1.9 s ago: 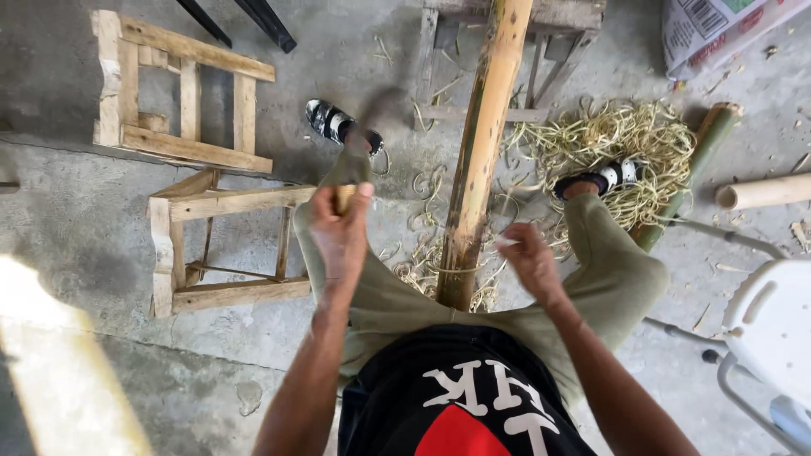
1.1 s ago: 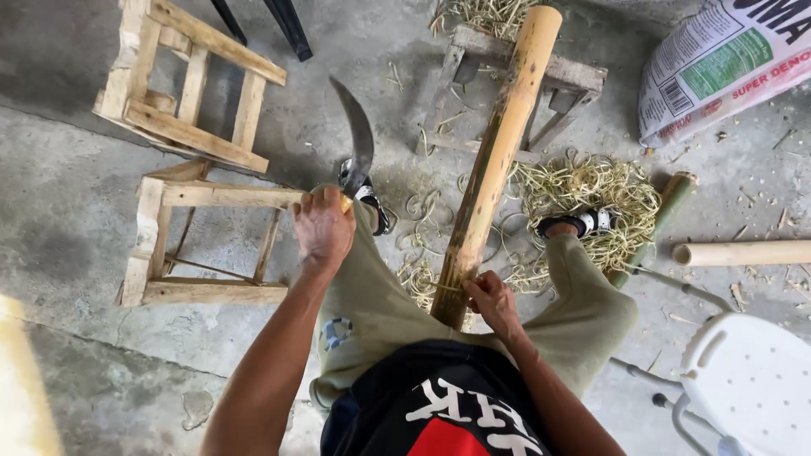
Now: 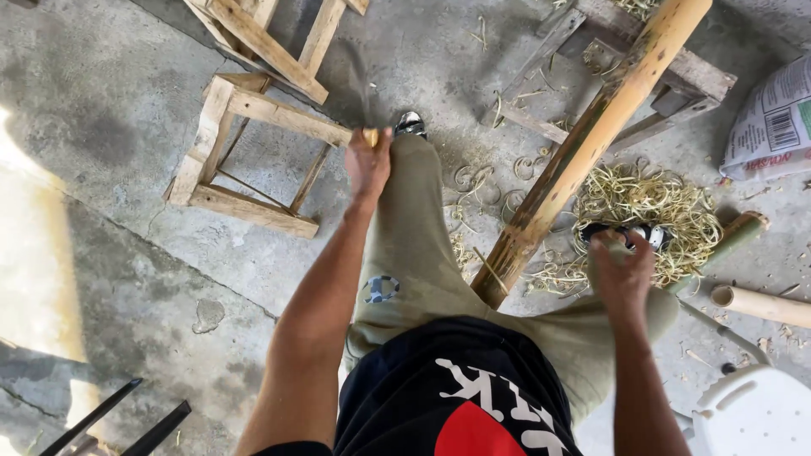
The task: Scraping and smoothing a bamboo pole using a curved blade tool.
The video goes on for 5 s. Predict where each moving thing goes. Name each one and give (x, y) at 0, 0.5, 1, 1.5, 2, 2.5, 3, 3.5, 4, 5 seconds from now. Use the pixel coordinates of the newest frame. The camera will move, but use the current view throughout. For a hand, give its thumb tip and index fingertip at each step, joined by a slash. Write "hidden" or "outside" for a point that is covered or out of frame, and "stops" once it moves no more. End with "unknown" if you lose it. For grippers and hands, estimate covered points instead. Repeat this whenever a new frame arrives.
curved blade with wooden handle: (365, 99) (338, 235) (374, 207) (380, 227) (432, 212) (434, 204) (435, 210) (423, 215) (430, 209) (612, 140)
partly scraped bamboo pole: (593, 133) (593, 133) (593, 133) (593, 133) (608, 145) (609, 132) (607, 138) (616, 139) (589, 162) (583, 153)
left hand: (393, 133)/(379, 140) (358, 254)/(351, 264) (393, 228)/(379, 239) (393, 258)/(383, 258) (432, 251)/(415, 250) (429, 247)/(414, 243) (431, 251)/(415, 251) (425, 256)/(408, 256) (422, 253)/(408, 249) (593, 139)/(563, 146)
right hand: (592, 249)/(602, 242) (489, 211)/(491, 217) (475, 225)/(487, 223) (464, 229)/(476, 228) (550, 187)/(597, 193) (532, 202)/(564, 207) (528, 206)/(562, 217) (533, 204)/(565, 215) (525, 213)/(559, 222) (643, 154)/(646, 154)

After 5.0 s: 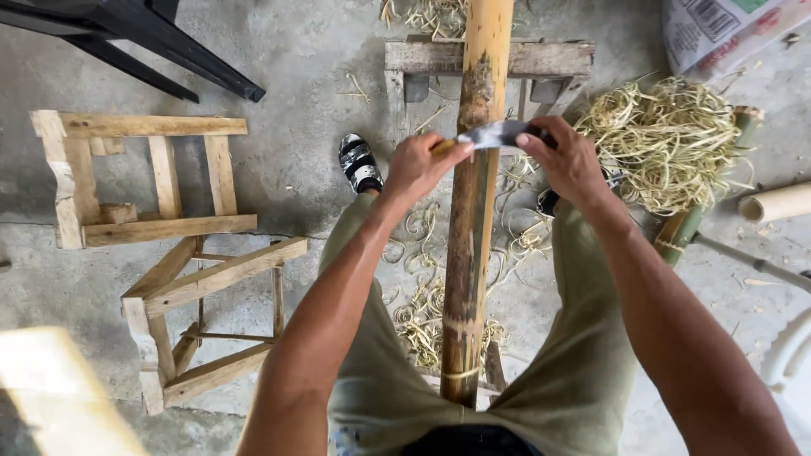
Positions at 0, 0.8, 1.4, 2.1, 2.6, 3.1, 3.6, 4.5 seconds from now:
curved blade with wooden handle: (489, 136) (476, 52) (483, 53) (487, 34) (483, 110) (487, 47) (481, 84) hidden
left hand: (464, 150)/(444, 166) (461, 64)/(439, 76) (468, 57)/(451, 47) (474, 38)/(456, 30) (467, 108)/(443, 116) (476, 45)/(452, 41) (468, 84)/(445, 88) (460, 29)/(442, 32)
right hand: (528, 135)/(538, 125) (509, 64)/(525, 69) (511, 64)/(523, 55) (509, 41)/(520, 37) (505, 115)/(515, 122) (506, 63)/(516, 66) (505, 92)/(516, 105) (506, 27)/(511, 41)

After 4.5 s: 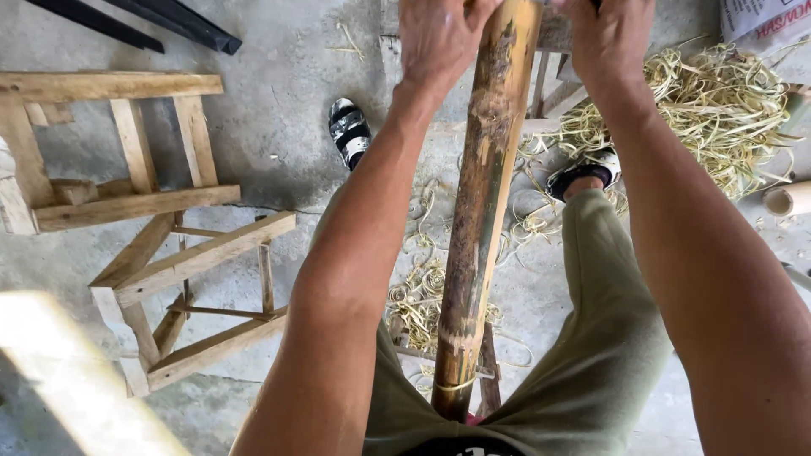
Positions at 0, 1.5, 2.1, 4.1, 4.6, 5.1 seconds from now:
curved blade with wooden handle: hidden hidden outside hidden (535, 43) (531, 57)
right hand: outside/(564, 12) outside outside outside/(595, 13) (568, 56)/(573, 67) (559, 79)/(564, 86)

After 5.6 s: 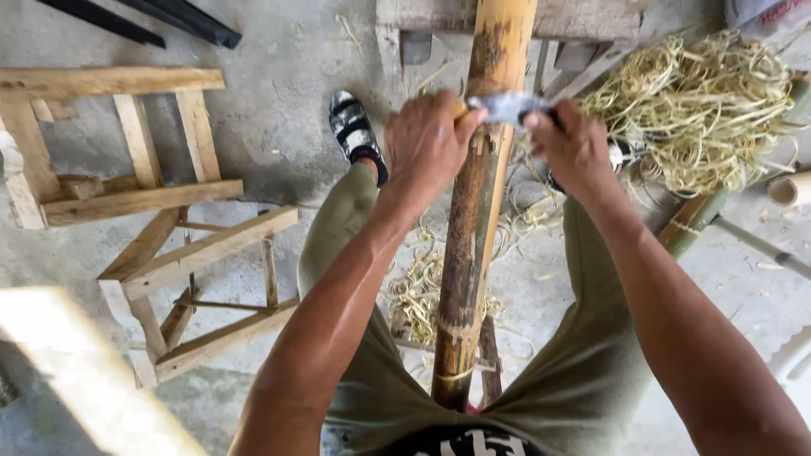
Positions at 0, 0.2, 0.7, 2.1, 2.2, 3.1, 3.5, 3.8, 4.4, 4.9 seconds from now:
curved blade with wooden handle: (502, 108) (509, 75) (509, 126) (497, 212) (487, 261) (506, 131) (481, 282) (477, 260) (503, 110) (471, 299)
left hand: (483, 95)/(455, 107) (486, 87)/(461, 97) (492, 113)/(462, 119) (486, 231)/(460, 223) (477, 273)/(453, 266) (497, 143)/(468, 133) (473, 295)/(451, 287) (462, 269)/(441, 262) (489, 118)/(461, 113) (461, 303)/(442, 287)
right hand: (543, 101)/(543, 114) (537, 98)/(544, 109) (545, 127)/(543, 125) (522, 229)/(530, 227) (512, 265)/(519, 261) (524, 149)/(531, 141) (505, 283)/(512, 283) (502, 270)/(510, 271) (527, 123)/(544, 128) (506, 298)/(512, 297)

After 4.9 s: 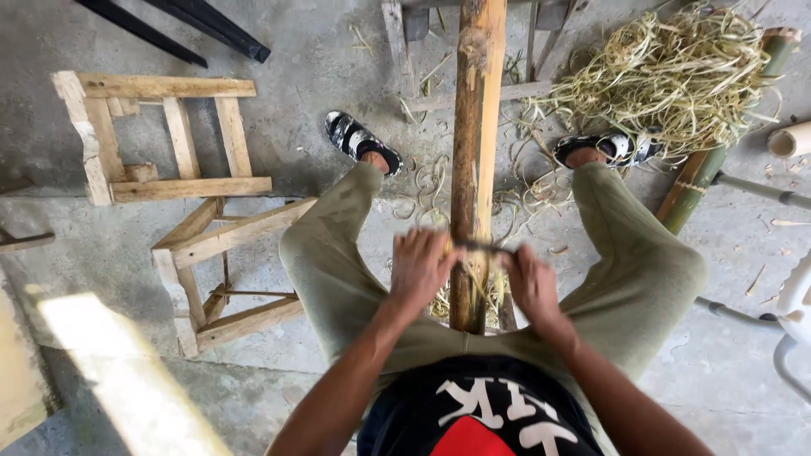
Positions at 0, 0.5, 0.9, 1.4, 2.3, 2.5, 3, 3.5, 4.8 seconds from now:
curved blade with wooden handle: (473, 246) (485, 56) (490, 96) (466, 249) (468, 98) (480, 151) (482, 55) (466, 216) (447, 242)
left hand: (462, 242)/(444, 231) (471, 60)/(451, 66) (477, 96)/(456, 96) (451, 247)/(435, 239) (458, 102)/(433, 104) (462, 146)/(444, 143) (469, 63)/(449, 63) (450, 218)/(435, 209) (431, 238)/(420, 227)
right hand: (505, 246)/(513, 250) (512, 65)/(526, 69) (511, 108)/(532, 115) (494, 252)/(514, 264) (490, 104)/(513, 107) (507, 159)/(527, 167) (504, 70)/(532, 75) (489, 229)/(512, 228) (477, 248)/(496, 263)

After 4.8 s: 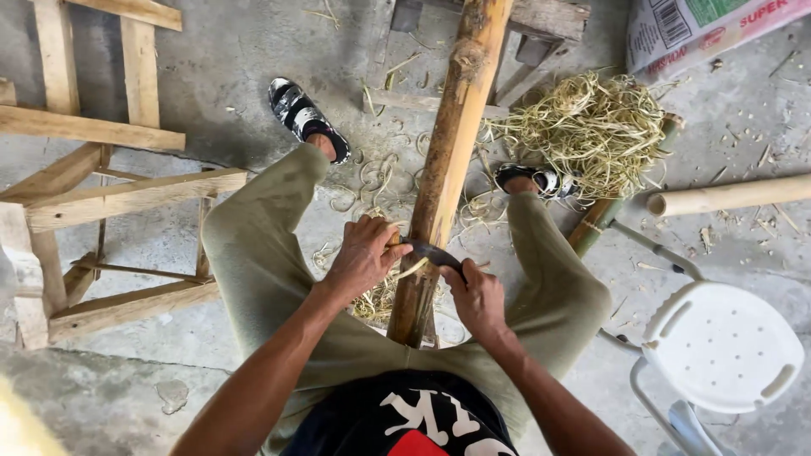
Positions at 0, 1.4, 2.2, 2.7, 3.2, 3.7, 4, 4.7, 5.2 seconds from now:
curved blade with wooden handle: (423, 250) (440, 184) (457, 158) (442, 169) (462, 94) (418, 266) (464, 145) (445, 211) (483, 89)
left hand: (411, 245)/(396, 231) (424, 181)/(409, 175) (438, 159)/(424, 147) (424, 165)/(410, 162) (447, 96)/(430, 90) (405, 255)/(393, 243) (447, 143)/(427, 136) (435, 214)/(417, 201) (466, 99)/(443, 101)
right hand: (451, 259)/(466, 275) (466, 197)/(481, 214) (480, 173)/(497, 192) (467, 178)/(481, 194) (487, 102)/(510, 115) (442, 270)/(462, 286) (488, 153)/(502, 167) (474, 219)/(489, 234) (512, 100)/(518, 117)

